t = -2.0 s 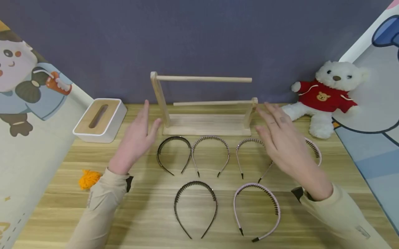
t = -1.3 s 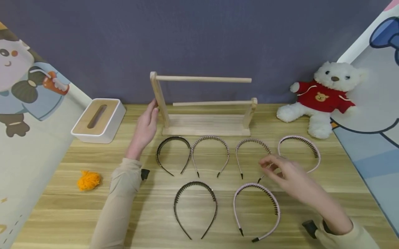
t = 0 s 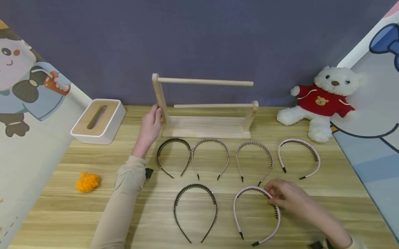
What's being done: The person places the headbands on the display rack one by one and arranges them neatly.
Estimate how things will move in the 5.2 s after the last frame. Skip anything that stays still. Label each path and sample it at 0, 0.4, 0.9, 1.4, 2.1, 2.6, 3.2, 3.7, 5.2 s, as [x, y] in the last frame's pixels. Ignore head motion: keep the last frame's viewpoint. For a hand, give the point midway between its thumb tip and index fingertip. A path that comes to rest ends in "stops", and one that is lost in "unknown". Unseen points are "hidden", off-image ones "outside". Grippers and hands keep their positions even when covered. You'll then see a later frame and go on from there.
lilac-pink toothed headband: [257, 213] [257, 214] [256, 215] [260, 202] [256, 173] [259, 148] [260, 124] [260, 106] [223, 86]
right hand: [269, 199] [270, 199] [270, 199] [276, 190] [272, 167] [273, 143] [276, 120] [273, 100] [229, 79]

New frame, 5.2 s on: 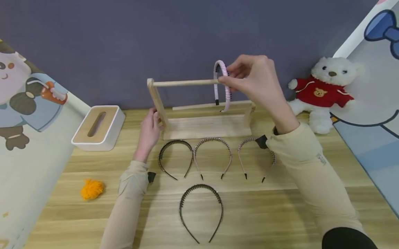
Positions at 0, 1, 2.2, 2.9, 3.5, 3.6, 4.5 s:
lilac-pink toothed headband: [222, 84] [192, 88] [170, 89] [164, 94] [163, 96] stops
right hand: [227, 77] [191, 81] [166, 84] [160, 90] [158, 87] [158, 86] [184, 121]

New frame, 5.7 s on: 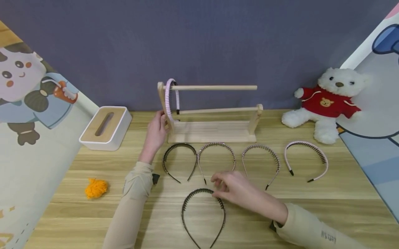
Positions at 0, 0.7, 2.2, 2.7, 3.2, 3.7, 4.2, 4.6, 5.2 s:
black headband with pink rhinestones: [203, 214] [203, 215] [206, 210] [212, 197] [217, 186] [231, 163] [249, 145] [259, 132] [267, 112]
right hand: [214, 191] [214, 201] [218, 194] [223, 183] [229, 175] [243, 155] [260, 139] [271, 126] [279, 106]

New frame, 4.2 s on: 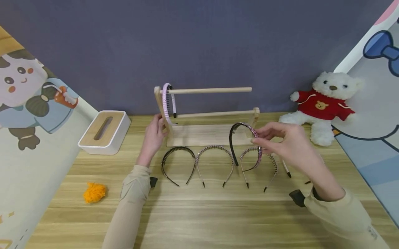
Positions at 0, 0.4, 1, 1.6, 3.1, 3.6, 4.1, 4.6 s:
black headband with pink rhinestones: [246, 146] [255, 133] [261, 114] [261, 103] [226, 92] [208, 93] [196, 93] [187, 97]
right hand: [256, 140] [267, 128] [274, 108] [272, 97] [232, 86] [213, 87] [198, 88] [187, 93]

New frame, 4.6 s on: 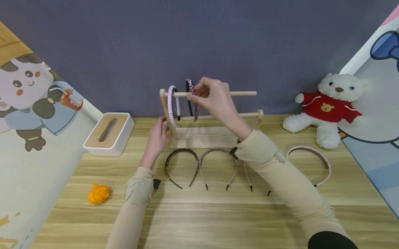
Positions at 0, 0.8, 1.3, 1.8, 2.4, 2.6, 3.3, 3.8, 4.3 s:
black headband with pink rhinestones: [191, 99] [188, 106] stops
right hand: [192, 95] [185, 101] [188, 99] [205, 101] [229, 108] [241, 111] [272, 118] [299, 131] [317, 145]

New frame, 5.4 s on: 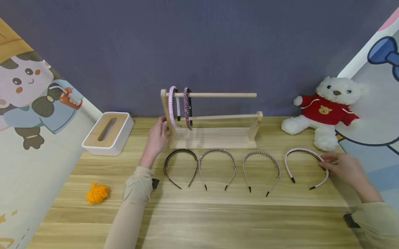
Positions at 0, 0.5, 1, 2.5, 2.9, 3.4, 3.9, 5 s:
pale pink toothed headband: [307, 167] [306, 166] [306, 160] [296, 138] [295, 131] [292, 121] [290, 112] [263, 101]
right hand: [326, 163] [326, 163] [328, 159] [319, 135] [318, 127] [314, 118] [307, 110] [278, 100]

